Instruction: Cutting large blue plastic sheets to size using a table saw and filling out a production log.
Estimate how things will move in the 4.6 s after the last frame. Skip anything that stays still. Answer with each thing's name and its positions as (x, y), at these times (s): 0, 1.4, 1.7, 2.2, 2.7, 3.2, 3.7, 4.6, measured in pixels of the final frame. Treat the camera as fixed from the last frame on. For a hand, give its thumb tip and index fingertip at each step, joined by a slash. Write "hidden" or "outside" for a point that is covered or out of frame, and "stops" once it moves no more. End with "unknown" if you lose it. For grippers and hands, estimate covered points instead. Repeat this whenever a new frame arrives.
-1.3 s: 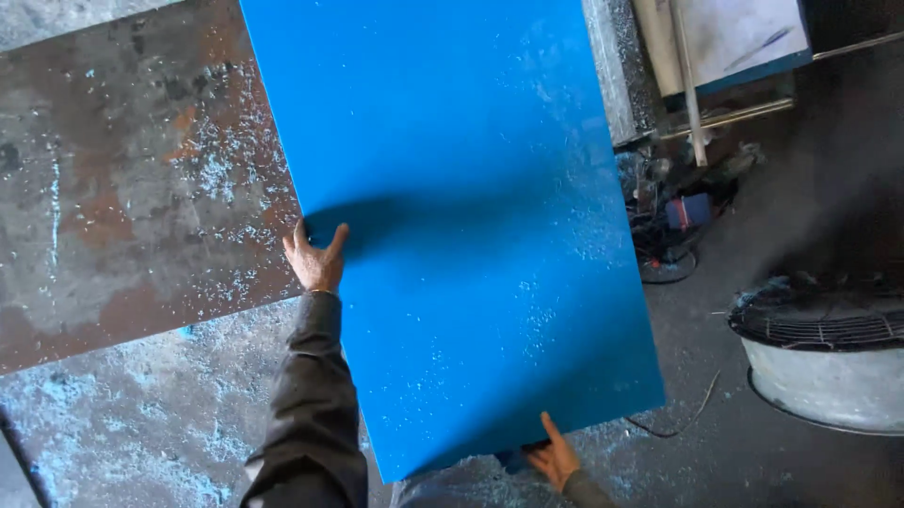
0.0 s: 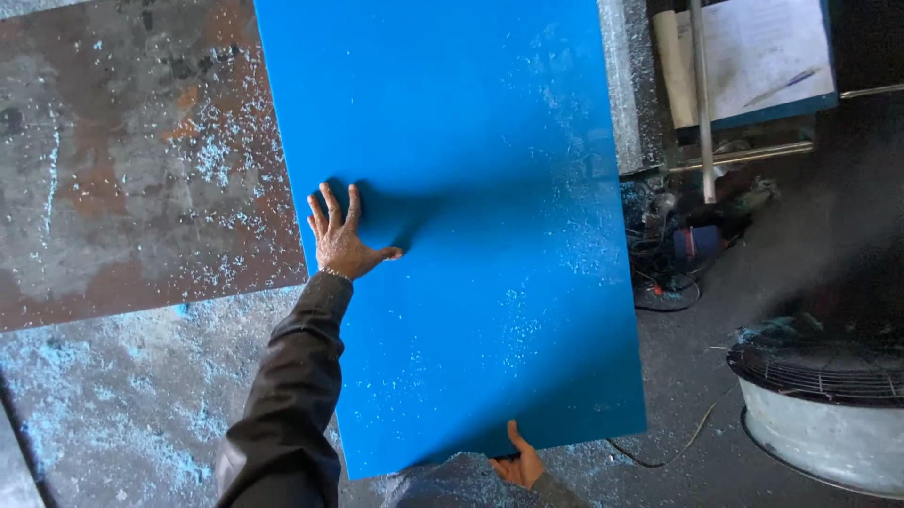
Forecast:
large blue plastic sheet: (459, 212) (447, 209) (432, 204) (454, 213) (456, 210) (455, 195) (463, 184) (462, 154)
left hand: (401, 256)/(351, 185) (394, 237)/(347, 170) (379, 346)/(351, 299) (377, 440)/(378, 379) (375, 427)/(380, 363) (376, 400)/(378, 333) (375, 371)/(377, 303) (377, 318)/(379, 248)
right hand: (512, 424)/(493, 419) (504, 451)/(509, 433) (545, 426)/(542, 373) (583, 414)/(576, 362) (591, 400)/(581, 336) (588, 370)/(581, 304) (580, 348)/(578, 288) (578, 292)/(573, 228)

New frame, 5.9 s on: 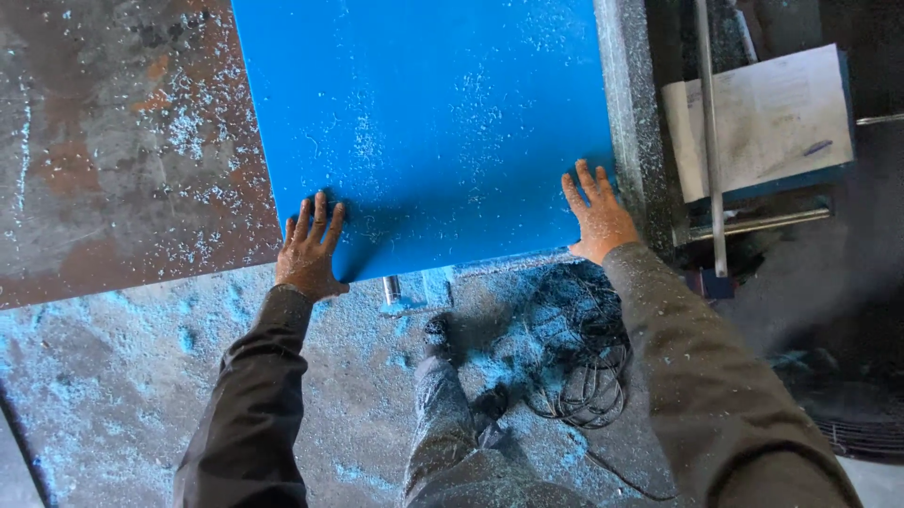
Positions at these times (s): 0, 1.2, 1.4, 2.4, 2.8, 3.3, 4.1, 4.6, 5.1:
large blue plastic sheet: (431, 130) (439, 111) (438, 111) (411, 63) (410, 49) (414, 69) (425, 83) (344, 94) (322, 97)
left hand: (348, 293)/(339, 207) (368, 255)/(352, 167) (370, 251)/(350, 162) (355, 228)/(329, 138) (349, 217)/(326, 124) (347, 214)/(319, 123) (345, 206)/(318, 112) (340, 181)/(317, 86) (312, 188)/(289, 97)
right hand: (573, 250)/(564, 176) (582, 183)/(565, 104) (583, 171)/(561, 96) (568, 136)/(539, 58) (563, 128)/(538, 47) (562, 115)/(533, 37) (564, 107)/(537, 31) (561, 92)/(536, 15) (566, 60)/(554, 5)

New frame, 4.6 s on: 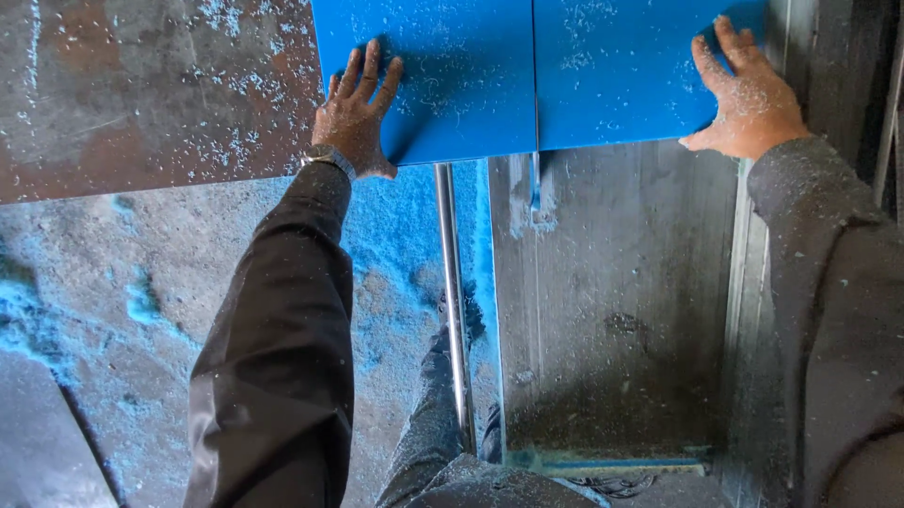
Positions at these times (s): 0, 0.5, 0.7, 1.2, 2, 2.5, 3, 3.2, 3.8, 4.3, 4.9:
large blue plastic sheet: (427, 78) (399, 75) (405, 65) (387, 33) (333, 19) (336, 100) (334, 164) (375, 179) (381, 177) (395, 187) (408, 189)
blue plastic strip: (643, 71) (644, 53) (702, 34) (702, 34) hidden hidden hidden hidden hidden hidden hidden
left hand: (393, 177)/(399, 61) (360, 180)/(360, 66) (349, 165)/(342, 75) (362, 132)/(323, 59) (327, 105)/(278, 44) (295, 220)/(270, 170) (243, 311)/(210, 270) (272, 372)/(263, 342) (207, 262)/(230, 249) (209, 263)/(231, 251) (222, 265)/(247, 260)
right hand: (684, 146)/(696, 46) (700, 103)/(716, 34) (739, 141)/(789, 96) (552, 372)/(569, 345) (370, 237)/(390, 210) (379, 254)/(426, 244) (341, 349)/(371, 334) (383, 396)/(419, 376) (418, 363)/(421, 355) (436, 387)/(446, 371) (450, 400)/(455, 383)

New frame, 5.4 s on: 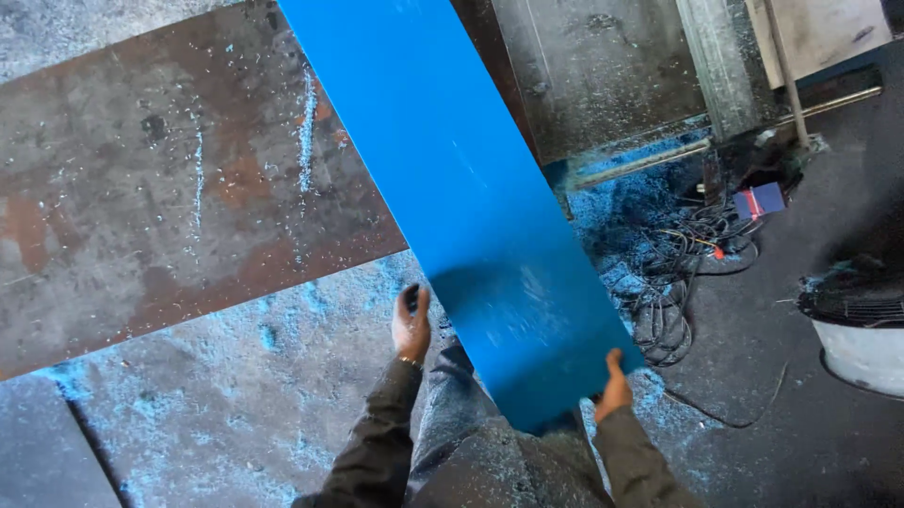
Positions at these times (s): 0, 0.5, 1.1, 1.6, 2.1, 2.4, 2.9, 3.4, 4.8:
large blue plastic sheet: (452, 198) (531, 288) (578, 299) (591, 275) (587, 257) (589, 245) (574, 239) (579, 239) (578, 228)
left hand: (423, 291)/(419, 289) (513, 342)/(493, 333) (558, 337)/(512, 326) (560, 283)/(522, 254) (565, 270)/(528, 234) (598, 261)/(575, 194) (607, 259)/(589, 166) (602, 250)/(582, 157) (596, 210)/(583, 111)
right hand: (616, 351)/(604, 350) (744, 432)/(720, 457) (736, 483)/(713, 476) (732, 487)/(706, 476) (732, 466)/(703, 459) (729, 460)/(699, 458) (668, 451)/(663, 445) (676, 445)/(677, 439) (666, 432)/(658, 456)

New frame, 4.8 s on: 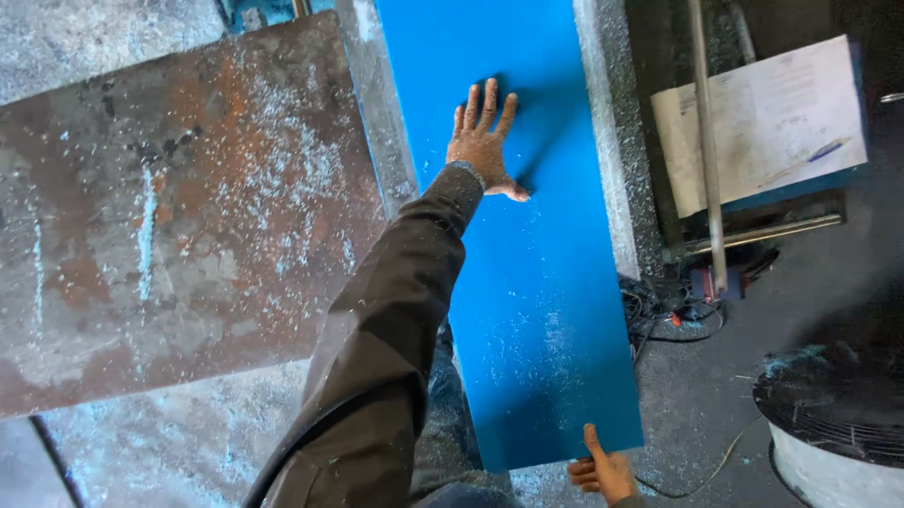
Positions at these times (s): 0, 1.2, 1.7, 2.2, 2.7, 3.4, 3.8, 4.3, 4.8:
large blue plastic sheet: (516, 219) (522, 165) (544, 150) (550, 145) (559, 141) (544, 118) (554, 107) (564, 102) (583, 60)
left hand: (524, 203)/(513, 93) (567, 223)/(553, 167) (575, 183)/(561, 128) (539, 318)/(557, 272) (541, 278)/(560, 222) (541, 240)/(548, 196) (522, 363)/(512, 345) (526, 366)/(518, 352) (553, 321)/(551, 283)
right hand: (592, 425)/(585, 446) (589, 344)/(578, 357) (592, 312)/(584, 335) (584, 285)/(584, 306) (582, 277)/(580, 226) (579, 235)/(565, 181) (586, 224)/(572, 167) (587, 217)/(576, 159) (590, 169)/(584, 105)

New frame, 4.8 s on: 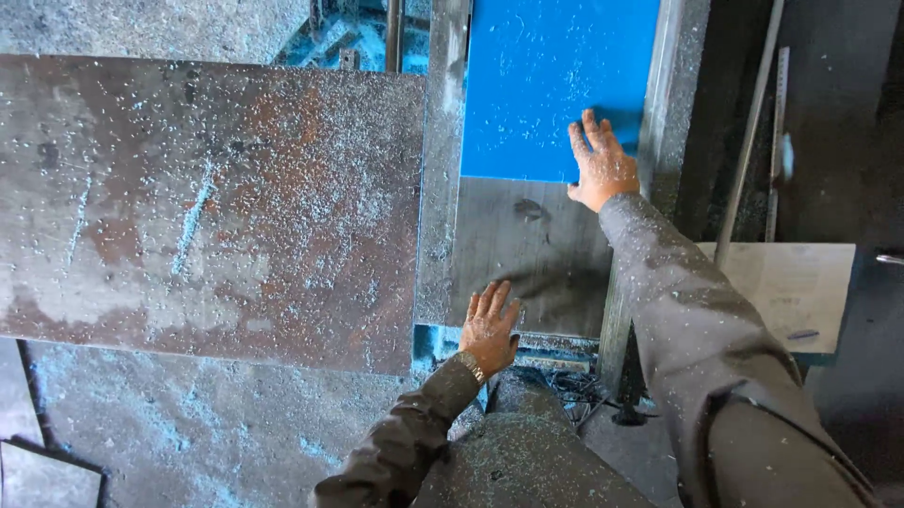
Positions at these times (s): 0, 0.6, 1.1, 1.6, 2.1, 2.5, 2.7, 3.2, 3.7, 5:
large blue plastic sheet: (558, 87) (567, 16) outside outside outside outside outside hidden hidden hidden
left hand: (515, 338)/(518, 301) (505, 324)/(511, 272) (500, 318)/(505, 265) (498, 312)/(501, 260) (497, 310)/(499, 258) (498, 304)/(498, 251) (509, 289)/(504, 239) (461, 264)/(484, 242) (617, 173)/(613, 154) (640, 136)/(646, 111)
right hand: (573, 190)/(573, 123) (579, 114)/(585, 45) (584, 67)/outside (586, 21)/outside outside outside (558, 82)/(569, 48) (471, 300)/(457, 262) (729, 150)/(720, 162) (689, 26)/(685, 41)

